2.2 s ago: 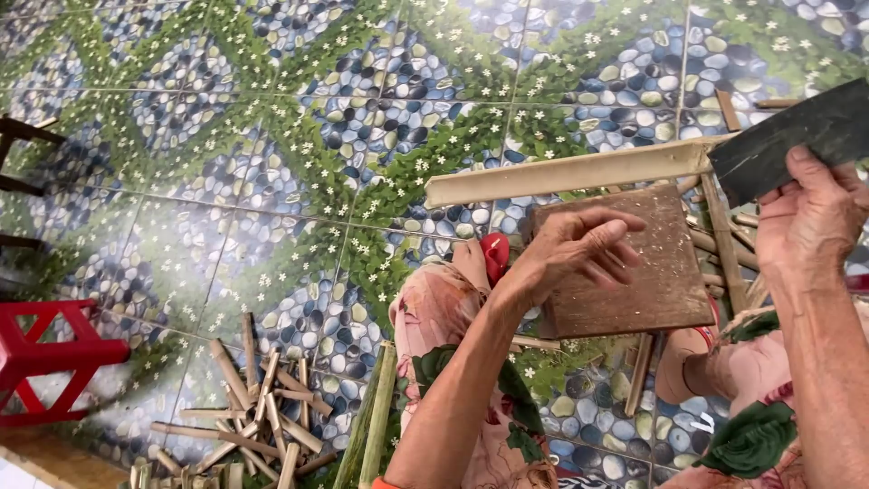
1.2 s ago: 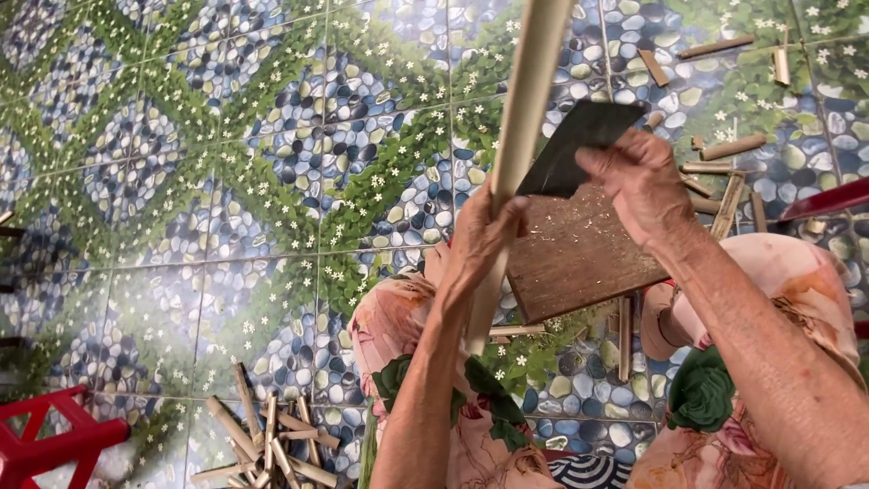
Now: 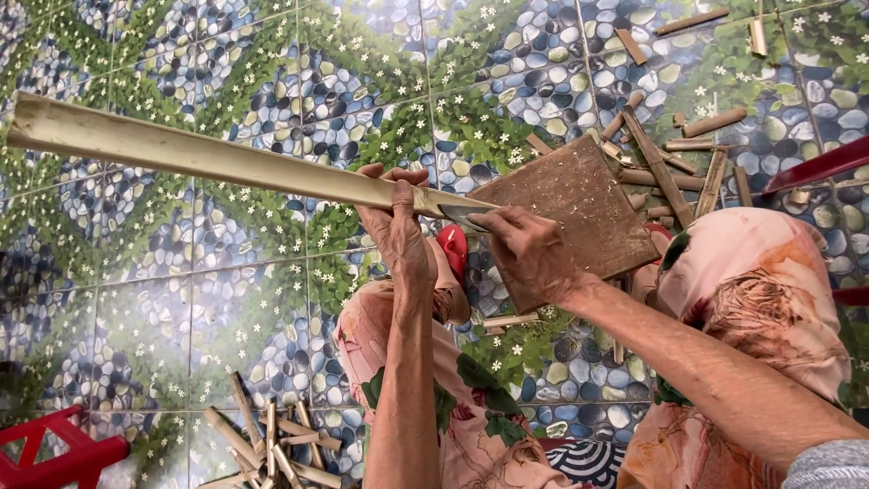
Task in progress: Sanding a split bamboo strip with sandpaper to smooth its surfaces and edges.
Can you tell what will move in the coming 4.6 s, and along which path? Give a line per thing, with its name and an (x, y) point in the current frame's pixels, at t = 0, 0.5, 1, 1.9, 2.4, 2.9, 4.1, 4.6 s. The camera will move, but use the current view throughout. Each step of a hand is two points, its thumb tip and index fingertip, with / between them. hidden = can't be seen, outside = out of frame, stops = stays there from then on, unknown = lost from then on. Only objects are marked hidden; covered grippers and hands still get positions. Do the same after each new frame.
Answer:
long split bamboo strip: (285, 173) (279, 178) (276, 181) (269, 176) (269, 175) (271, 177) (263, 162) (257, 164)
dark sandpaper sheet: (470, 217) (490, 217) (499, 217) (501, 217) (512, 223) (510, 220) (552, 226) (585, 229)
right hand: (494, 229)/(477, 222) (512, 230)/(489, 217) (524, 232)/(499, 218) (524, 228)/(506, 222) (539, 239)/(524, 232) (539, 235)/(522, 229) (547, 227)/(542, 218) (509, 228)/(511, 223)

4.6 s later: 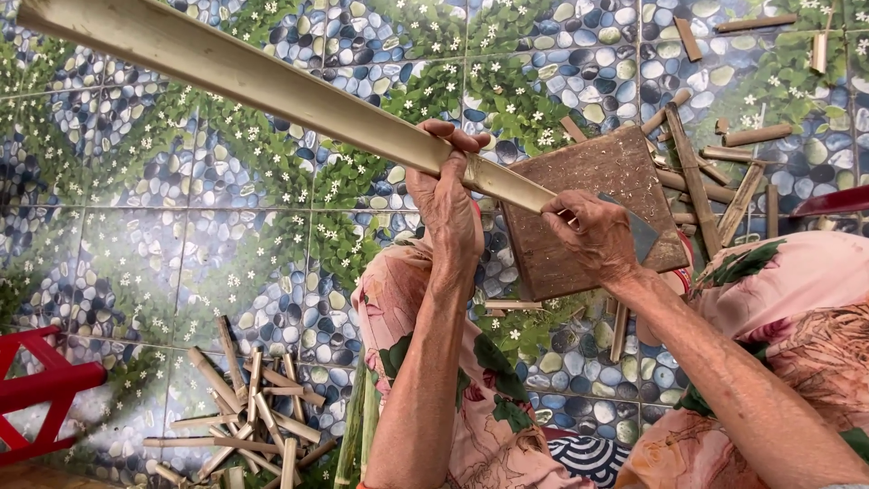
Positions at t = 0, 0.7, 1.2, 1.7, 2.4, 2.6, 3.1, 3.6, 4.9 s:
dark sandpaper sheet: (630, 228) (595, 214) (598, 217) (602, 217) (557, 203) (570, 207) (584, 210) (585, 212) (558, 205)
left hand: (463, 148)/(445, 126) (459, 148)/(442, 126) (458, 148)/(443, 125) (459, 149)/(442, 123) (448, 147)/(429, 124) stops
right hand: (547, 216)/(551, 211) (589, 220)/(593, 202) (598, 243)/(607, 202) (605, 244)/(619, 195) (579, 226)/(565, 212) (589, 228)/(576, 215) (593, 220)/(587, 206) (593, 223)/(587, 208) (579, 221)/(567, 207)

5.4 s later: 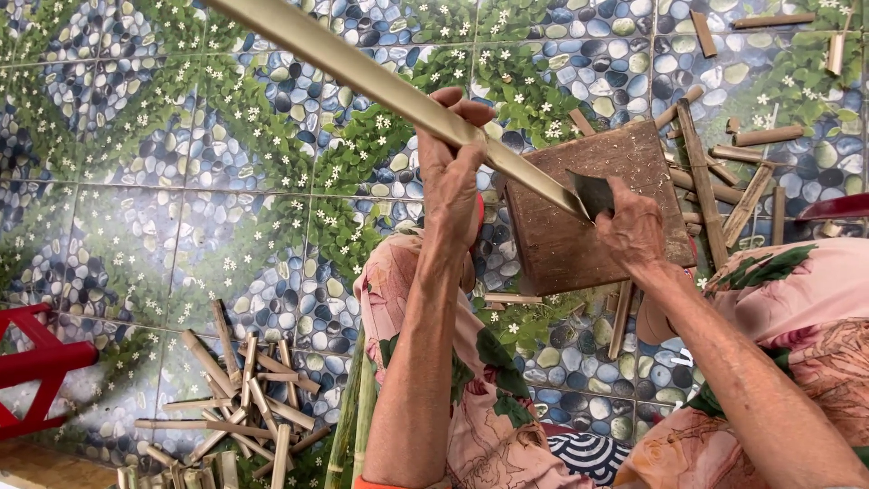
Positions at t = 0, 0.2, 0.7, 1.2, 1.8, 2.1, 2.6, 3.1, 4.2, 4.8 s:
long split bamboo strip: (394, 92) (436, 92) (344, 81) (365, 108) (390, 128) (401, 132) (403, 133) (393, 132) (385, 128) (384, 121)
dark sandpaper sheet: (592, 194) (596, 184) (594, 174) (602, 166) (558, 160) (566, 163) (541, 160) (563, 162) (530, 157) (547, 166)
left hand: (485, 146)/(455, 88) (514, 136)/(480, 81) (497, 121)/(488, 120) (505, 123)/(499, 120) (522, 148)/(510, 130) (529, 148)/(521, 130) (531, 150)/(522, 131) (529, 152)/(517, 134) (507, 144)/(493, 130) (505, 152)/(484, 129)
right hand: (605, 202)/(608, 185) (608, 192)/(610, 188) (609, 193)/(605, 179) (615, 188)/(604, 172) (589, 192)/(566, 149) (586, 198)/(573, 155) (572, 196)/(555, 151) (581, 206)/(570, 160) (557, 197)/(542, 151) (577, 200)/(557, 159)

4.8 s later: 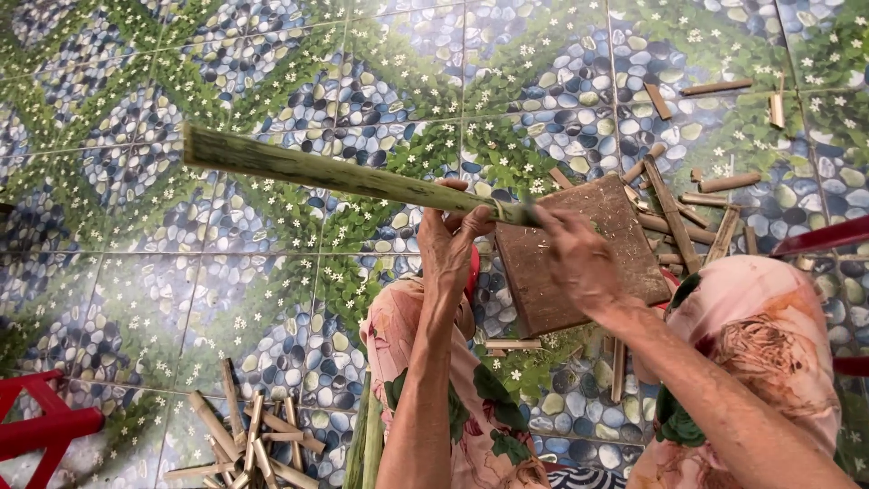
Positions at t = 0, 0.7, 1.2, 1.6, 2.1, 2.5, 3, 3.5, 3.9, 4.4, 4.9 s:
dark sandpaper sheet: (527, 213) (510, 209) (518, 209) (515, 208) (521, 205) (513, 202) (560, 215) (568, 216) (517, 201) (511, 206) (544, 214)
left hand: (485, 205)/(466, 186) (486, 201)/(459, 194) (487, 199)/(461, 193) (482, 195)/(457, 193) (493, 200)/(467, 189) (482, 199)/(456, 187) (471, 194)/(446, 186) (477, 193)/(453, 184) (482, 196)/(462, 183) stops
right hand: (556, 241)/(534, 207) (541, 245)/(516, 203) (550, 241)/(527, 196) (553, 234)/(521, 202) (562, 240)/(536, 199) (544, 248)/(522, 204) (581, 248)/(567, 214) (585, 248)/(576, 216) (556, 239)/(527, 201) (550, 236)/(516, 198) (549, 224)/(530, 203)

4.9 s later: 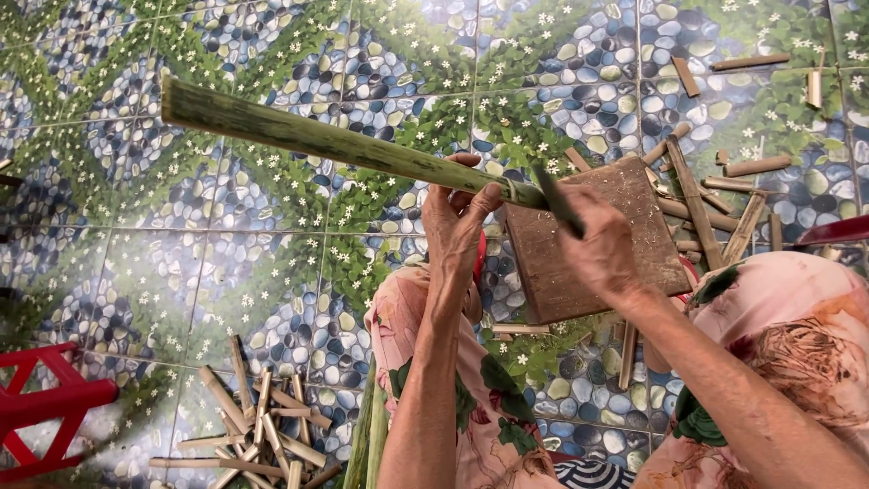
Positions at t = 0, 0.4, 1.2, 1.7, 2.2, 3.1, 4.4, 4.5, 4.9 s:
long split bamboo strip: (387, 158) (386, 158) (407, 194) (398, 188) (400, 186) (398, 186) (400, 198) (403, 196) (405, 204)
dark sandpaper sheet: (557, 201) (558, 194) (553, 191) (512, 186) (507, 176) (518, 181) (549, 167) (531, 167) (513, 176)
left hand: (498, 183)/(476, 163) (494, 183)/(474, 162) (487, 181)/(485, 164) (483, 181)/(479, 149) (482, 179)/(482, 153) (478, 185)/(478, 164) (467, 182)/(465, 179) (464, 181)/(463, 181) (462, 176)/(466, 183)
right hand: (561, 212)/(542, 188) (555, 218)/(558, 183) (577, 209)/(550, 172) (541, 220)/(518, 178) (545, 207)/(515, 163) (548, 220)/(523, 169) (571, 196)/(548, 156) (560, 200)/(538, 162) (540, 206)/(521, 168)

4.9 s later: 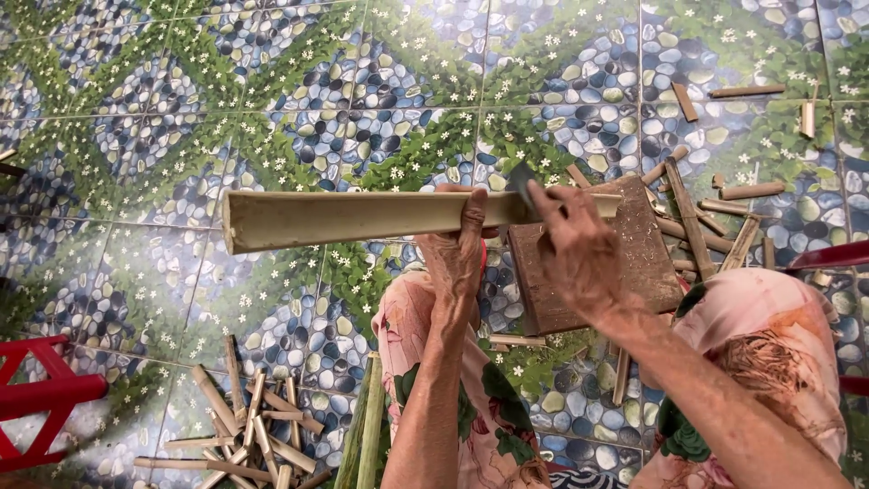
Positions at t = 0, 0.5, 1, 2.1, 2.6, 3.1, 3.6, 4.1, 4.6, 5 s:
long split bamboo strip: (418, 213) (425, 213) (425, 208) (428, 209) (424, 207) (427, 207) (434, 200) stops
dark sandpaper sheet: (524, 189) (553, 198) (536, 196) (516, 206) (541, 202) (543, 194) (518, 216) (559, 209) (535, 210) (576, 196)
left hand: (477, 188)/(479, 194) (497, 201)/(485, 184) (506, 206)/(483, 183) (505, 209)/(482, 185) (494, 206)/(471, 188) stops
right hand: (550, 219)/(533, 181) (571, 224)/(553, 191) (572, 226)/(549, 190) (553, 233)/(523, 204) (576, 235)/(552, 205) (583, 223)/(553, 195) (556, 228)/(542, 220) (583, 227)/(562, 202) (566, 221)/(541, 215) (597, 202)/(581, 192)

